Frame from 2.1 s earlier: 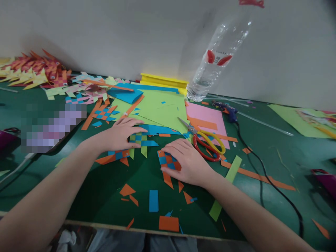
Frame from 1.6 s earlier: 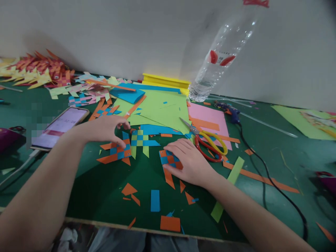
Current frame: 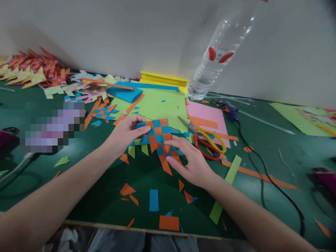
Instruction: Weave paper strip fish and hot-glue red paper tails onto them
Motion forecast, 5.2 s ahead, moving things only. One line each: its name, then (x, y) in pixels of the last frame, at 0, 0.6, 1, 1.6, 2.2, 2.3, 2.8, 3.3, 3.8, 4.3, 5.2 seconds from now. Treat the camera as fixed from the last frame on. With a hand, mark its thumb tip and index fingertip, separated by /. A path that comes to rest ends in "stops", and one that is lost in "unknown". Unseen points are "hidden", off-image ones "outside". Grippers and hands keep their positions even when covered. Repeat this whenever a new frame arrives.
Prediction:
orange and blue woven paper fish: (159, 132) (179, 150) (181, 155) (178, 155) (171, 151) (168, 151) (165, 154) (167, 158) (169, 157) (172, 162) (171, 163)
orange and blue woven paper fish: (167, 154) (164, 152) (164, 152) (164, 152) (155, 153) (153, 152) (148, 151) (146, 153) (141, 153) (139, 156) (139, 156)
green and blue woven paper fish: (139, 143) (139, 143) (138, 140) (122, 144) (121, 147) (121, 147) (121, 147) (121, 147) (113, 143) (113, 151) (114, 149)
left hand: (153, 127)/(147, 126) (150, 137)/(151, 128) (144, 143)/(145, 129) (121, 145)/(119, 133) (134, 133)/(130, 127) (135, 130)/(131, 127) (154, 149)/(157, 136) (153, 159)/(160, 137) (147, 162)/(153, 133) (147, 137)/(152, 120) (126, 139)/(125, 136)
right hand: (168, 157)/(165, 144) (180, 140)/(183, 135) (178, 145)/(176, 139) (169, 157)/(165, 150) (162, 174)/(157, 154) (161, 177)/(155, 153) (167, 165)/(162, 152) (165, 172)/(159, 148) (166, 168)/(162, 148) (166, 172)/(160, 152) (165, 170)/(159, 151)

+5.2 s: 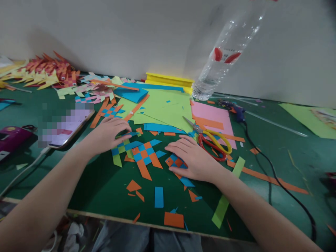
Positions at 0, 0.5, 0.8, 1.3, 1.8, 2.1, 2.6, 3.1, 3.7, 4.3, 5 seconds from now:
left hand: (132, 138)/(131, 135) (131, 135)/(132, 131) (132, 136)/(133, 132) (131, 134)/(135, 127) (116, 128)/(126, 132) (119, 130)/(129, 134) (120, 131)/(130, 135) (122, 129)/(128, 129) (123, 128)/(124, 124) (135, 157)/(139, 134) (135, 157)/(142, 127)

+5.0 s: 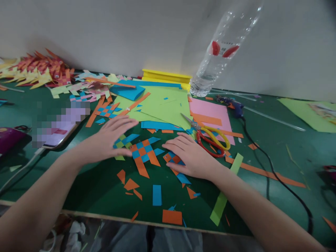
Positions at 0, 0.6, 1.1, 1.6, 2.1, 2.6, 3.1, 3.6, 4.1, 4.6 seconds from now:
orange and blue woven paper fish: (174, 160) (174, 160) (175, 160) (175, 161) (176, 161) (174, 161) (165, 157) (165, 159) (163, 162) (163, 162)
orange and blue woven paper fish: (143, 153) (143, 153) (140, 152) (137, 150) (138, 150) (138, 150) (135, 149) stops
green and blue woven paper fish: (123, 143) (116, 139) (113, 141) (113, 142) (114, 143) (113, 143) (111, 143) stops
left hand: (132, 156)/(138, 125) (121, 150)/(122, 128) (119, 145)/(119, 128) (118, 144)/(119, 126) (125, 135)/(125, 127) (138, 158)/(145, 140) (134, 157)/(140, 141) (100, 116)/(101, 113) (106, 119)/(104, 111) (109, 112)/(102, 105)
right hand: (167, 164)/(162, 147) (164, 177)/(155, 158) (160, 188)/(150, 160) (156, 188)/(146, 158) (171, 163)/(167, 148) (169, 175)/(173, 156) (162, 169)/(164, 151) (170, 160)/(165, 151) (166, 167)/(160, 156) (165, 169)/(160, 156)

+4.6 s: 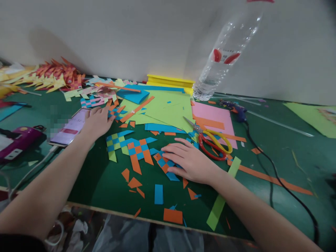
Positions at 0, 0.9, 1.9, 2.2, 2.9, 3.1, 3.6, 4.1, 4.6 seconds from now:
orange and blue woven paper fish: (114, 112) (115, 114) (174, 153) (175, 156) (187, 165) (186, 163) (188, 164) (190, 167) (191, 167)
left hand: (116, 115)/(110, 108) (109, 110)/(107, 94) (169, 145)/(170, 140) (170, 146)/(171, 143) (166, 161)/(166, 154) (166, 166)/(166, 154) (165, 168)/(166, 154) (166, 168)/(167, 154) (156, 142)/(150, 147)
right hand: (167, 170)/(162, 158) (167, 170)/(162, 158) (178, 146)/(178, 133) (181, 149)/(179, 137) (186, 149)/(186, 138) (180, 172)/(177, 155) (183, 173)/(188, 158) (183, 156)/(186, 146) (213, 125)/(213, 123)

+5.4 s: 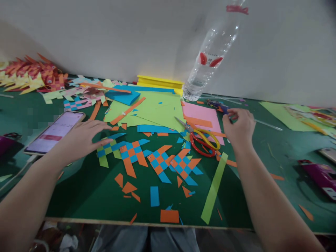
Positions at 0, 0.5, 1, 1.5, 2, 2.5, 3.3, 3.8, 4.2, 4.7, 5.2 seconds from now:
blue hot glue gun: (223, 109) (220, 107) (218, 105) (226, 97) (158, 111) (151, 116) (128, 123) (128, 124) stops
left hand: (110, 138)/(111, 131) (104, 138)/(107, 129) (101, 135)/(103, 128) (89, 126)/(87, 126) (94, 129)/(90, 128) (101, 131)/(94, 139) (94, 128)/(90, 132) (93, 129)/(89, 133) (95, 129)/(91, 134) (101, 132)/(92, 135) (102, 133)/(92, 137)
right hand: (225, 117)/(226, 113) (218, 112)/(225, 110) (215, 106)/(222, 104) (220, 109)/(237, 101) (164, 121)/(166, 107) (159, 126)/(162, 113) (139, 131)/(139, 118) (141, 131)/(140, 119) stops

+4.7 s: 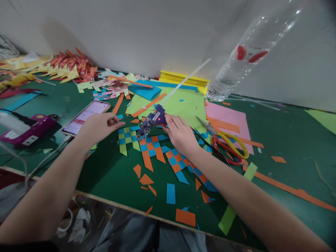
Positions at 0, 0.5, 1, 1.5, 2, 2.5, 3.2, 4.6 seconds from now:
blue hot glue gun: (154, 120) (154, 120) (154, 120) (154, 119) (155, 119) (165, 110) (182, 99) (252, 112)
left hand: (124, 123)/(116, 125) (125, 124)/(116, 126) (125, 125)/(117, 127) (127, 130)/(118, 129) stops
right hand: (165, 127)/(162, 116) (164, 127)/(161, 116) (165, 127)/(163, 116) (166, 126)/(163, 115) (165, 126)/(164, 114) (170, 120)/(174, 107) (185, 112)/(192, 94) (243, 114)/(260, 119)

